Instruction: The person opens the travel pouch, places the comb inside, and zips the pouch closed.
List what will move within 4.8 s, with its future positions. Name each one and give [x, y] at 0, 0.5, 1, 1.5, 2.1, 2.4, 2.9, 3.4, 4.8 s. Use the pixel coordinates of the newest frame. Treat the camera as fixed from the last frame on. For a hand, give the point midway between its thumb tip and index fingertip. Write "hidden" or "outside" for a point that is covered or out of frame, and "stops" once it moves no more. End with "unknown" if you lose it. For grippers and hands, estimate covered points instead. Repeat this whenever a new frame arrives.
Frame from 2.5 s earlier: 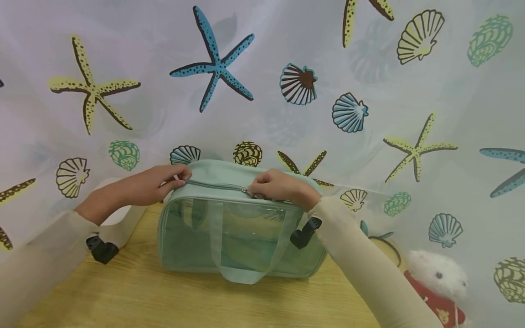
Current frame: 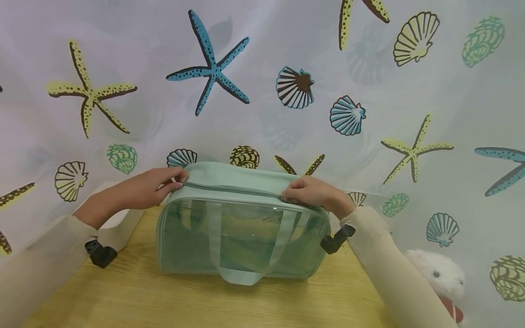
mint green translucent travel pouch: [243, 226] [244, 232] [245, 237] [246, 238] [246, 237] [245, 238] [245, 238] [247, 242] [241, 239]
left hand: [178, 185] [176, 190] [175, 196] [175, 196] [174, 196] [175, 196] [174, 196] [173, 200] [168, 194]
right hand: [272, 194] [281, 200] [288, 204] [295, 203] [302, 204] [305, 206] [311, 206] [319, 209] [322, 217]

